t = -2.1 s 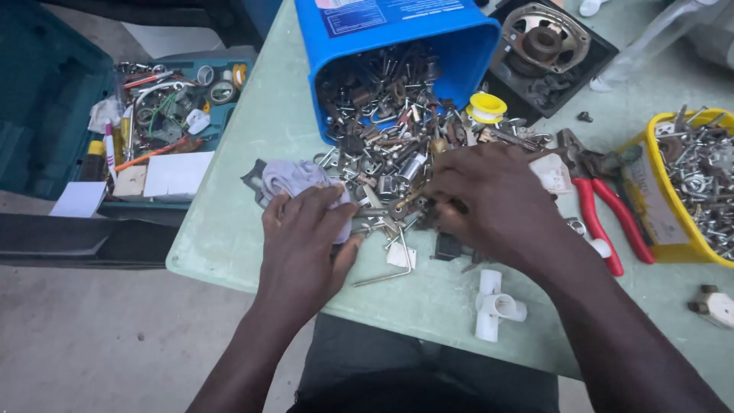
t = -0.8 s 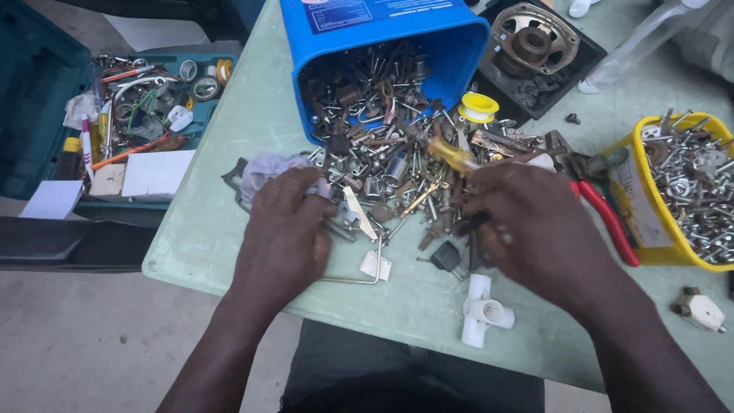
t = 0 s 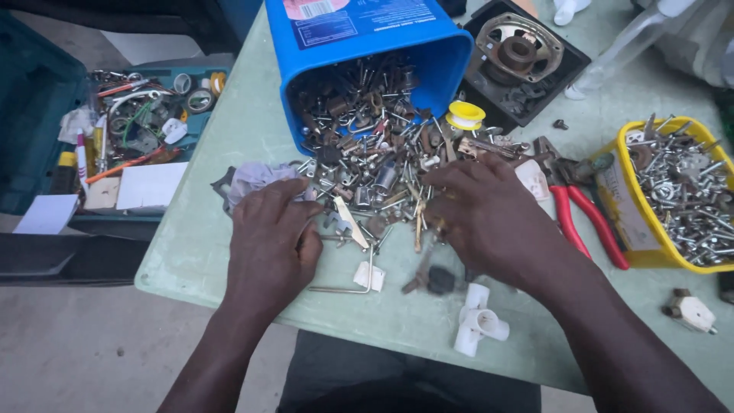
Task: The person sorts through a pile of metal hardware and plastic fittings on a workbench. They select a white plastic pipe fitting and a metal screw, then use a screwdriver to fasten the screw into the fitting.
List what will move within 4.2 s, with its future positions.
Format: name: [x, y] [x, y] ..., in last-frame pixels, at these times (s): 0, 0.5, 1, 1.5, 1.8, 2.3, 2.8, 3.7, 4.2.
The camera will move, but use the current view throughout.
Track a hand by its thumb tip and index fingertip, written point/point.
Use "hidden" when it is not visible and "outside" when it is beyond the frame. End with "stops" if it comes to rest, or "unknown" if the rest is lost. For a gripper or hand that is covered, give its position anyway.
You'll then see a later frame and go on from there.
yellow-handled screwdriver: [465, 188] [480, 202] [481, 170] [429, 190] [428, 182] [424, 150] [424, 167] [420, 145] [418, 134]
shiny metal cylinder: [387, 177] [390, 176] [363, 144] [333, 150] [331, 164] hidden hidden hidden hidden
left hand: [309, 227]/[319, 208] [395, 198]/[389, 161] [360, 151]/[359, 131] [318, 148]/[327, 131] [310, 151]/[330, 139] [338, 177]/[357, 174] [316, 166]/[336, 150] [302, 151]/[318, 131] [303, 150]/[315, 129]
right hand: [445, 229]/[429, 221] [492, 214]/[478, 189] [490, 188]/[481, 146] [441, 189]/[425, 187] [435, 189]/[420, 181] [447, 158]/[416, 148] [433, 169]/[416, 165] [391, 170]/[376, 173] [445, 141]/[418, 131]

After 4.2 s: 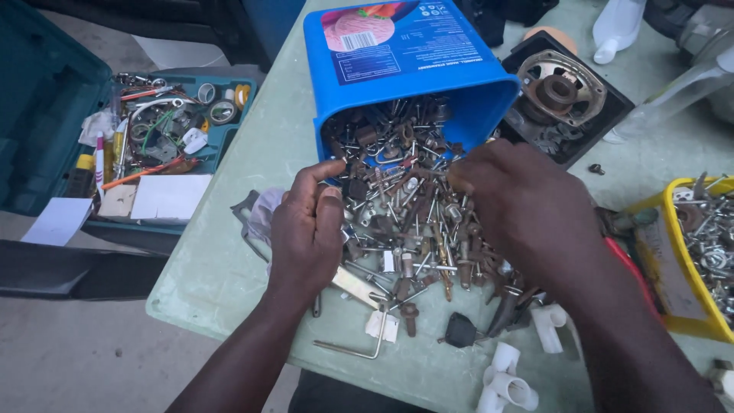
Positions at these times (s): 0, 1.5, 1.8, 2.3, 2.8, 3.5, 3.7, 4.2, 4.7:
yellow-handled screwdriver: [452, 178] [439, 199] [456, 224] [480, 202] [492, 200] [505, 211] [476, 234] [482, 215] [471, 230]
left hand: [331, 189]/[343, 165] [337, 194]/[348, 167] [339, 196]/[350, 168] [340, 197]/[352, 170] [343, 198]/[355, 174] stops
right hand: [482, 188]/[452, 175] [458, 213]/[429, 198] [476, 220]/[443, 227] [475, 218]/[483, 193] [491, 208]/[485, 198] [506, 219]/[502, 207] [464, 240]/[462, 238] [477, 220]/[475, 211] [467, 241]/[459, 226]

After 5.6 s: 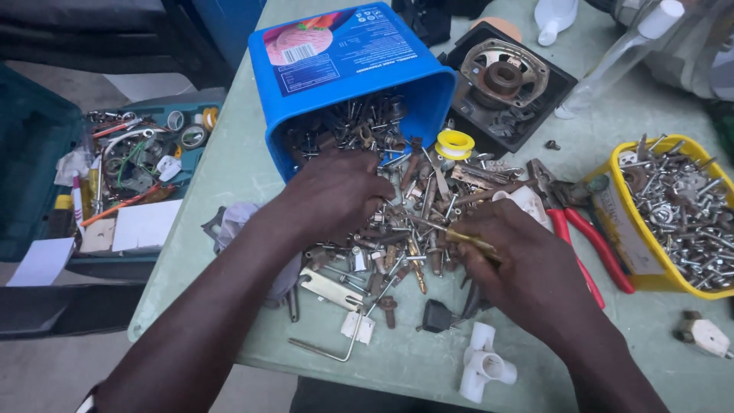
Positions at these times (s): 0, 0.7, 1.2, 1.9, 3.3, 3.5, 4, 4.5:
yellow-handled screwdriver: [456, 236] [457, 232] [454, 231] [454, 236] [444, 219] stops
long silver screw: hidden hidden [382, 193] [376, 190] [423, 173] [430, 174] [432, 182] [437, 180]
left hand: [381, 200]/[390, 203] [379, 204]/[392, 206] [379, 186]/[382, 186] [375, 170]/[379, 176] [398, 156]/[407, 145] [399, 150]/[416, 161] [404, 160]/[412, 173] [408, 167]/[424, 164]
right hand: [463, 248]/[452, 230] [462, 247]/[454, 227] [459, 245]/[454, 223] [458, 262]/[453, 227] [439, 204]/[450, 192] [446, 199]/[458, 186] [446, 198]/[457, 189] [452, 197]/[462, 186]

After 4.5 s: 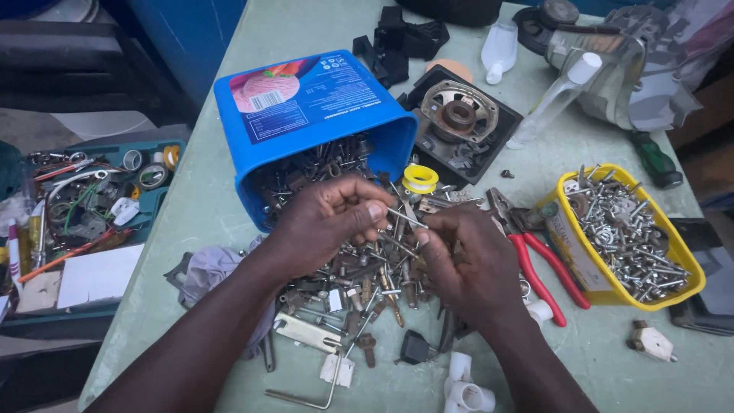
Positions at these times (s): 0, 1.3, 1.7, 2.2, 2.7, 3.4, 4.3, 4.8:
long silver screw: [406, 218] [409, 225] [409, 224] [406, 229] [412, 232] [408, 234] [404, 230] [420, 231]
left hand: [377, 208]/[392, 203] [390, 234]/[399, 216] [391, 227]/[396, 236] [386, 233]/[398, 223] [388, 231]/[391, 228] [381, 222]/[381, 235] [384, 226]/[387, 225] [397, 223]/[404, 216]
right hand: [421, 234]/[429, 222] [439, 235]/[431, 245] [436, 238]/[430, 242] [433, 241]/[430, 239] [431, 241]/[431, 240] [442, 244]/[433, 243] [423, 241]/[422, 238] [415, 256]/[433, 228]

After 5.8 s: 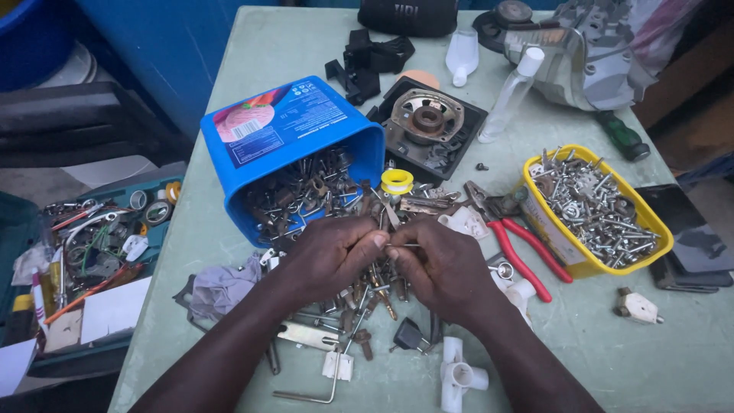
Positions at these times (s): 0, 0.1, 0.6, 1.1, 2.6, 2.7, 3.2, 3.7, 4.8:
long silver screw: [405, 244] [406, 245] [402, 248] [409, 255] [397, 246] [396, 247] [403, 233] [440, 230] [381, 224]
left hand: [382, 235]/[373, 254] [384, 233]/[384, 241] [383, 245]/[378, 262] [390, 245]/[389, 249] [387, 240]/[378, 257] [386, 237]/[379, 251] [364, 223]/[363, 241] [334, 199]/[334, 196] [329, 210]/[348, 216]
right hand: [395, 250]/[395, 243] [394, 252]/[395, 246] [394, 253]/[393, 246] [397, 260]/[396, 251] [404, 255]/[400, 244] [401, 257]/[395, 240] [412, 238]/[406, 229] [431, 225]/[418, 235] [374, 234]/[363, 225]

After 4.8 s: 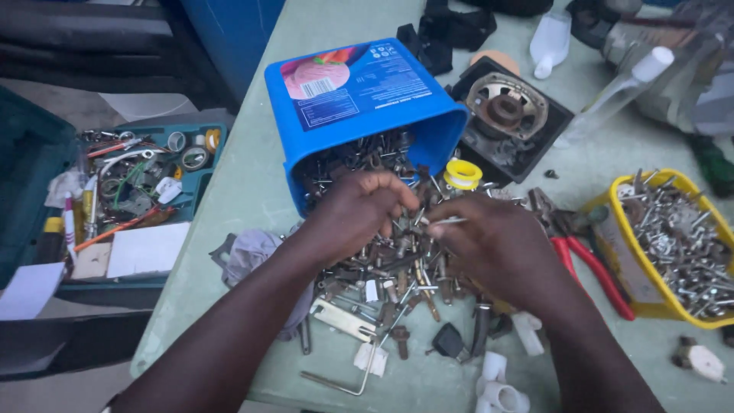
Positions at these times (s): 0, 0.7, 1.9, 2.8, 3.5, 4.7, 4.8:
long silver screw: [447, 221] [481, 215] [537, 193] hidden [483, 219] [455, 213] [452, 213]
left hand: [391, 196]/[411, 206] [451, 238]/[430, 258] [427, 266]/[413, 276] [449, 228]/[457, 218] [433, 213]/[444, 205] [428, 222]/[432, 216] [428, 218]/[432, 212]
right hand: [438, 232]/[426, 218] [460, 215]/[448, 221] [515, 198]/[487, 193] [481, 212]/[453, 182] [474, 227]/[461, 219] [477, 220]/[459, 199] [469, 225]/[457, 208]

